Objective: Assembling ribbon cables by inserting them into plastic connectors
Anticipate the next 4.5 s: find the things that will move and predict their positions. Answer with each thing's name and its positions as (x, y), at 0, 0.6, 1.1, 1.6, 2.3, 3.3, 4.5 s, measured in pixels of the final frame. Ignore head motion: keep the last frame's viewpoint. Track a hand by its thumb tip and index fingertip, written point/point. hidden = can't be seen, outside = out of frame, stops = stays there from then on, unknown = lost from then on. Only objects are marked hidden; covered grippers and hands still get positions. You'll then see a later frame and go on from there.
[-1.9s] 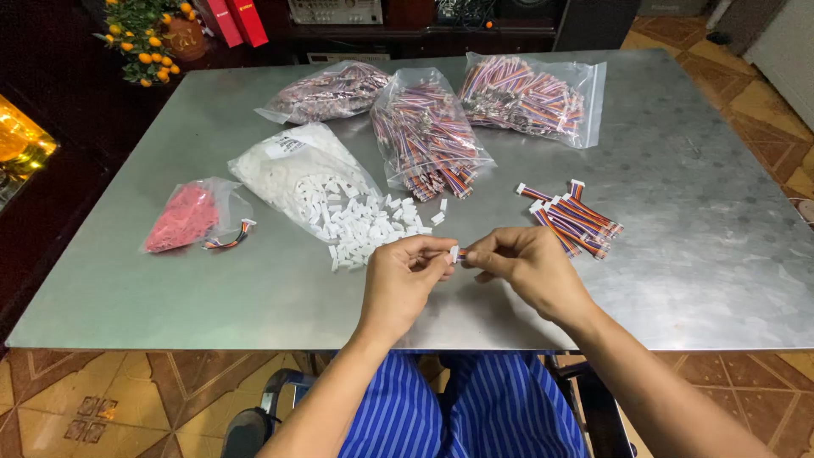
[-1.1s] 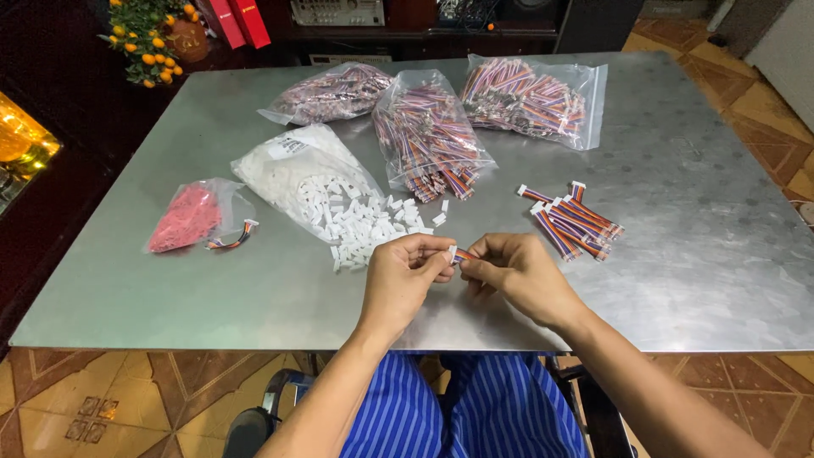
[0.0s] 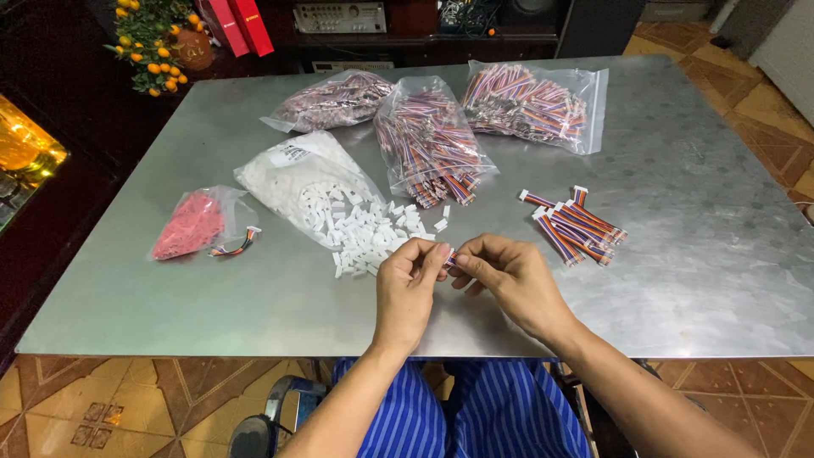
multicolored ribbon cable: (453, 262) (457, 260) (454, 264) (500, 259) (566, 252) stops
white plastic connector: (449, 256) (451, 256) (449, 259) (485, 246) (539, 228) stops
multicolored ribbon cable: hidden hidden hidden hidden (455, 201) (470, 282) (485, 239)
left hand: (443, 245)/(448, 262) (444, 245)/(448, 266) (442, 248)/(444, 269) (419, 242)/(430, 240) (439, 251)/(442, 247) (471, 262)/(463, 252) (450, 231)/(438, 221)
right hand: (454, 260)/(453, 266) (451, 268)/(453, 274) (456, 270)/(454, 278) (534, 236)/(535, 236) (459, 223)/(456, 221) (455, 279)/(464, 282) (481, 240)/(483, 246)

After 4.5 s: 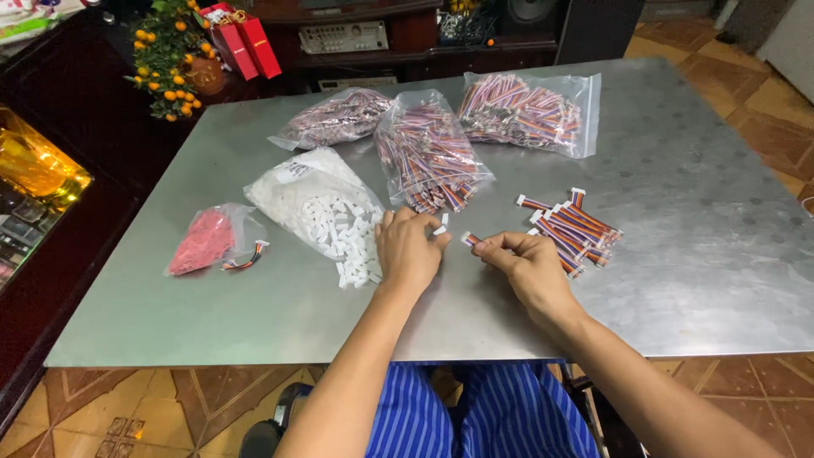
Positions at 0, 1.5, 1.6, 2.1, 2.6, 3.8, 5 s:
multicolored ribbon cable: (480, 246) (468, 264) (468, 263) (467, 265) (460, 264) stops
white plastic connector: (440, 230) (444, 256) (444, 256) (445, 257) (449, 260) stops
left hand: (448, 239)/(436, 230) (439, 253)/(448, 243) (439, 253)/(448, 243) (441, 253)/(449, 244) (445, 257)/(452, 248) stops
right hand: (476, 247)/(478, 253) (455, 265)/(455, 270) (454, 265)/(456, 270) (457, 264)/(458, 271) (461, 267)/(461, 280) (462, 265)/(461, 271) (460, 263)/(461, 264)

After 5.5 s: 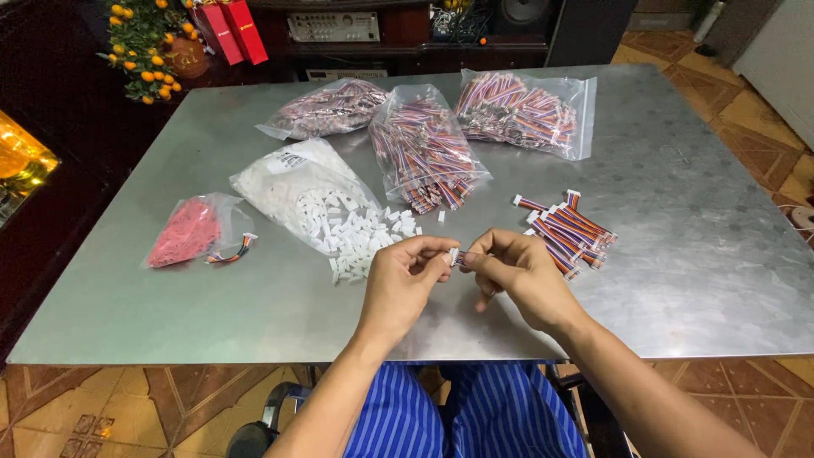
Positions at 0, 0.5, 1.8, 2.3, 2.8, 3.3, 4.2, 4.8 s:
left hand: (448, 259)/(454, 246) (450, 259)/(456, 245) (447, 251)/(452, 243) (445, 247)/(449, 246) (450, 252)/(456, 261) (448, 245)/(452, 263) (446, 247)/(448, 266) (445, 246)/(446, 269)

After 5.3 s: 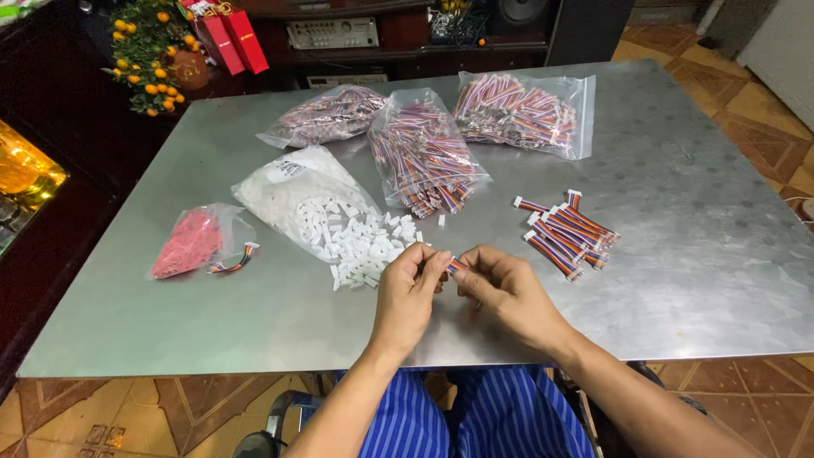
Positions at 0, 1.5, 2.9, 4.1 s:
multicolored ribbon cable: (457, 267) (558, 239) stops
white plastic connector: (450, 263) (533, 218) stops
multicolored ribbon cable: hidden (444, 198) (469, 289) (493, 246)
left hand: (445, 252)/(446, 273) (425, 261)/(430, 265) (468, 274)/(459, 263) (454, 221)/(436, 217)
right hand: (453, 275)/(454, 281) (442, 208)/(456, 210) (452, 287)/(463, 294) (488, 246)/(491, 252)

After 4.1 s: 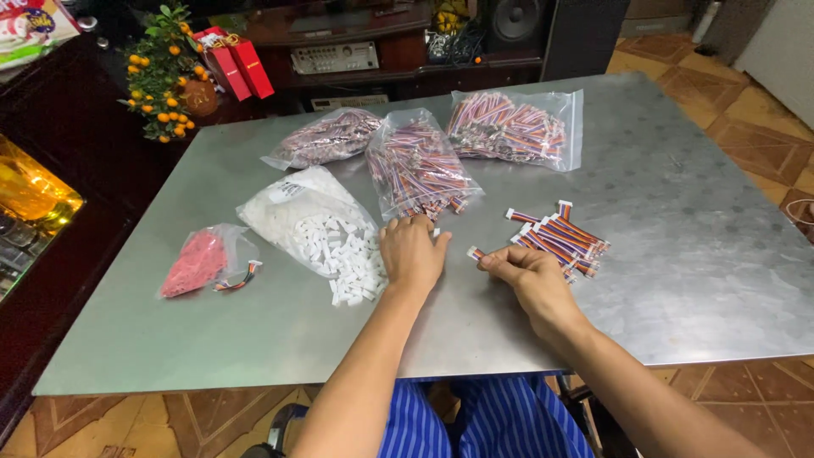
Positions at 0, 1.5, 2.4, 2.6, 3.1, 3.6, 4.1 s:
multicolored ribbon cable: (485, 260) (462, 287) (451, 282) stops
white plastic connector: (436, 232) (435, 280) stops
left hand: (448, 237)/(431, 233) (432, 282)/(438, 269) stops
right hand: (480, 260)/(483, 266) (448, 289)/(450, 296) (453, 285)/(456, 295) (449, 283)/(456, 293) (450, 281)/(457, 288) (452, 281)/(450, 282) (454, 281)/(456, 288)

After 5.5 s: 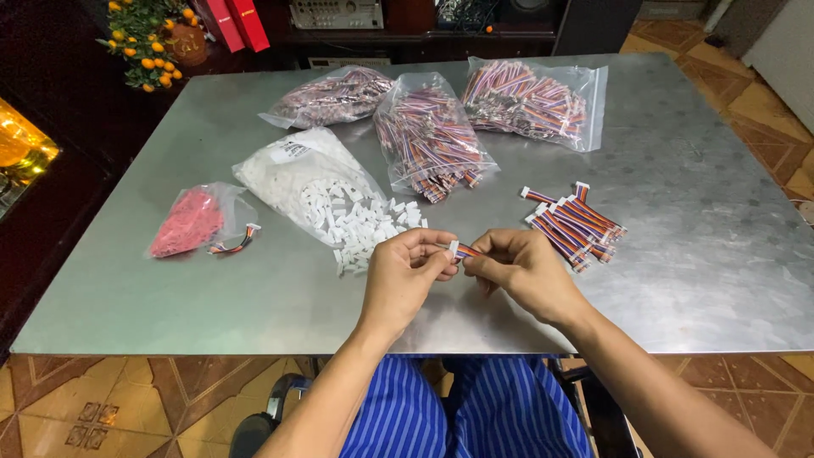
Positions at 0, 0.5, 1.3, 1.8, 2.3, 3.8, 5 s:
multicolored ribbon cable: (469, 252) (465, 252) (459, 255) (459, 263) (460, 258) (458, 261) (555, 230)
white plastic connector: (454, 248) (454, 249) (452, 251) (455, 257) (452, 254) (453, 256) (529, 211)
left hand: (449, 254)/(454, 238) (449, 256)/(455, 240) (446, 246)/(455, 255) (453, 251)/(457, 265) (448, 245)/(451, 266) (447, 247)/(451, 265) (425, 244)/(425, 243)
right hand: (464, 262)/(469, 269) (466, 259)/(469, 265) (460, 253)/(459, 260) (465, 257)/(462, 266) (456, 265)/(458, 273) (458, 268)/(456, 279) (415, 180)/(442, 148)

